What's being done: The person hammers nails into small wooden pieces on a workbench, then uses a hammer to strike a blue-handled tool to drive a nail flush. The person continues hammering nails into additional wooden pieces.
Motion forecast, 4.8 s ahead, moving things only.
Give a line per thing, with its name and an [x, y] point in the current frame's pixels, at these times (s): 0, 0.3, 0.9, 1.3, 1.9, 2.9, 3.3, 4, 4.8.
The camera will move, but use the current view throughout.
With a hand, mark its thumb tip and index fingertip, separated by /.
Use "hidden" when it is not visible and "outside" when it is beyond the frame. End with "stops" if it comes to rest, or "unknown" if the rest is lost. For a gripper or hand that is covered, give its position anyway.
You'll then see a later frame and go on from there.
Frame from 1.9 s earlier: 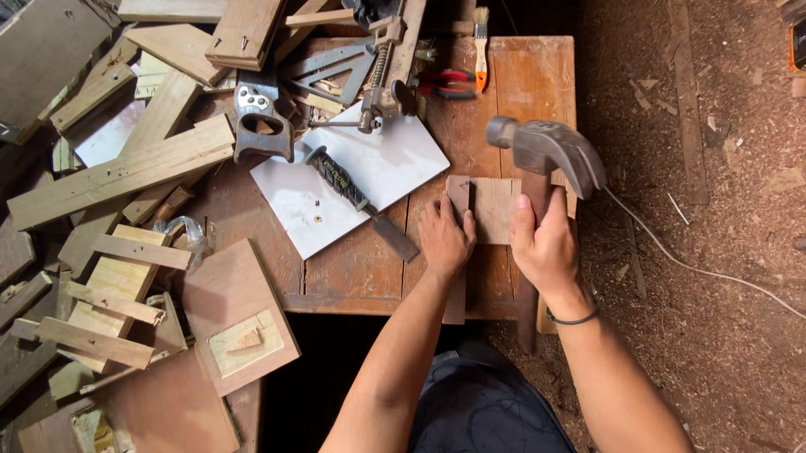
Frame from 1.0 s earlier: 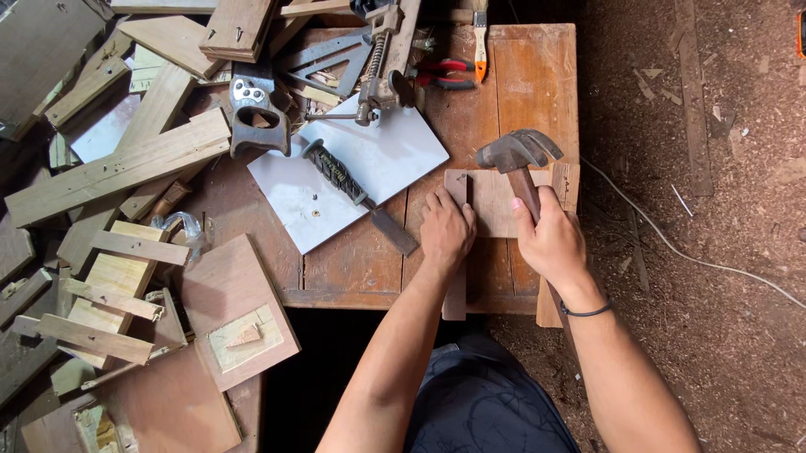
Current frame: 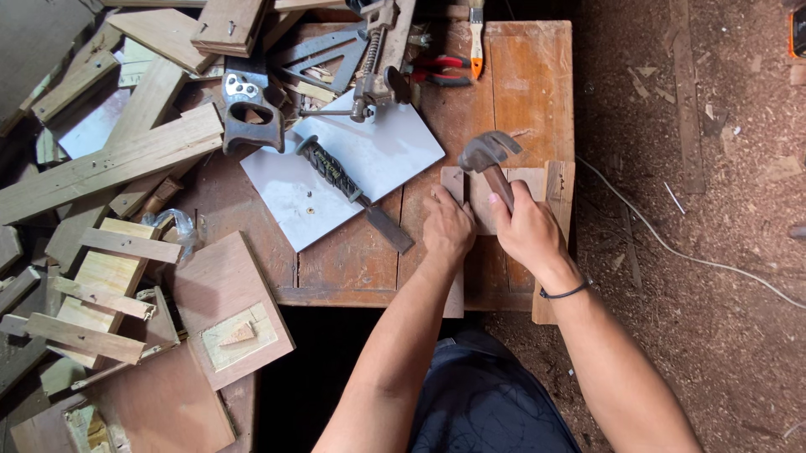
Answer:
claw hammer with wooden handle: [500, 187] [499, 185] [521, 171] [520, 172] [501, 179] [521, 172] [523, 175] [523, 169] [496, 188]
right hand: [496, 200]/[506, 203] [496, 192]/[504, 198] [508, 175]/[514, 172] [505, 172]/[514, 161] [492, 180]/[502, 186] [504, 180]/[512, 178] [503, 179]/[514, 175] [500, 179]/[516, 165] [494, 195]/[506, 195]

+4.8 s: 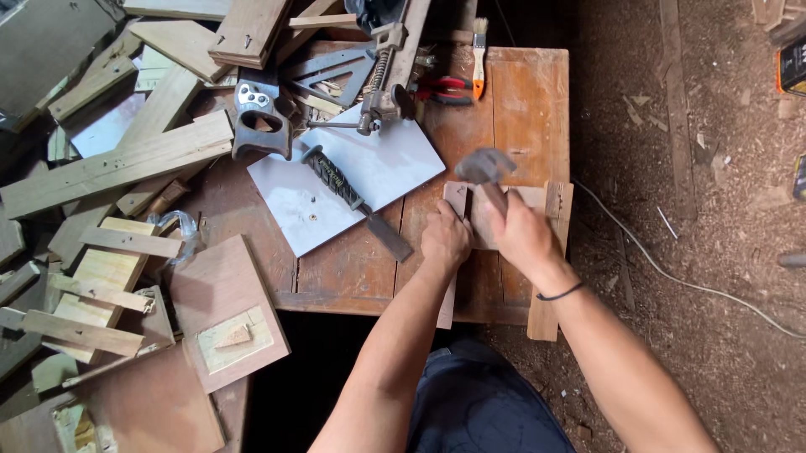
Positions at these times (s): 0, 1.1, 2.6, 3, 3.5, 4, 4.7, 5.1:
claw hammer with wooden handle: [497, 200] [530, 189] [546, 239] [551, 244] [557, 245] [567, 247] [523, 251] [470, 256]
narrow wooden strip with nails: [450, 255] [451, 253] [451, 258] [442, 269] [418, 259] [441, 252] [419, 267] [359, 286]
left hand: [469, 217]/[440, 202] [469, 220]/[436, 205] [440, 188]/[482, 198] [456, 199]/[466, 222] [470, 221]/[457, 204] [476, 231]/[466, 210] [431, 254]/[418, 238] [409, 256]/[400, 246]
right hand: [495, 206]/[507, 208] [510, 198]/[520, 200] [528, 240]/[536, 244] [533, 248]/[539, 258] [554, 246]/[541, 261] [580, 242]/[550, 255] [511, 255]/[513, 266] [463, 263]/[474, 260]

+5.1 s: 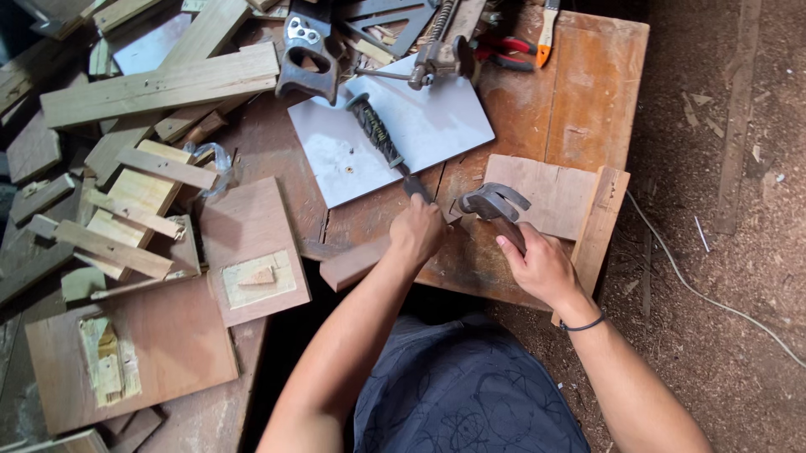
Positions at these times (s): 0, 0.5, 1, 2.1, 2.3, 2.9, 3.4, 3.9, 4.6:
claw hammer with wooden handle: [509, 233] [501, 225] [503, 226] [597, 218] [679, 213] [712, 155] [678, 185] [674, 175] [686, 174]
narrow wooden strip with nails: [388, 248] [396, 234] [426, 220] [560, 78] [674, 70] [677, 92] [709, 97] [756, 57] [752, 63]
left hand: [442, 225]/[434, 214] [433, 224]/[432, 212] [446, 222]/[466, 196] [582, 93]/[587, 67] [706, 72]/[699, 62] [706, 87]/[691, 87] [745, 100]/[720, 88] [792, 44]/[791, 31] [769, 37]/[790, 47]
right hand: [501, 238]/[512, 237] [492, 230]/[501, 234] [496, 228]/[504, 235] [582, 221]/[581, 223] [668, 195]/[665, 206] [706, 129]/[698, 144] [668, 161]/[664, 169] [663, 153]/[670, 158] [676, 144]/[677, 145]

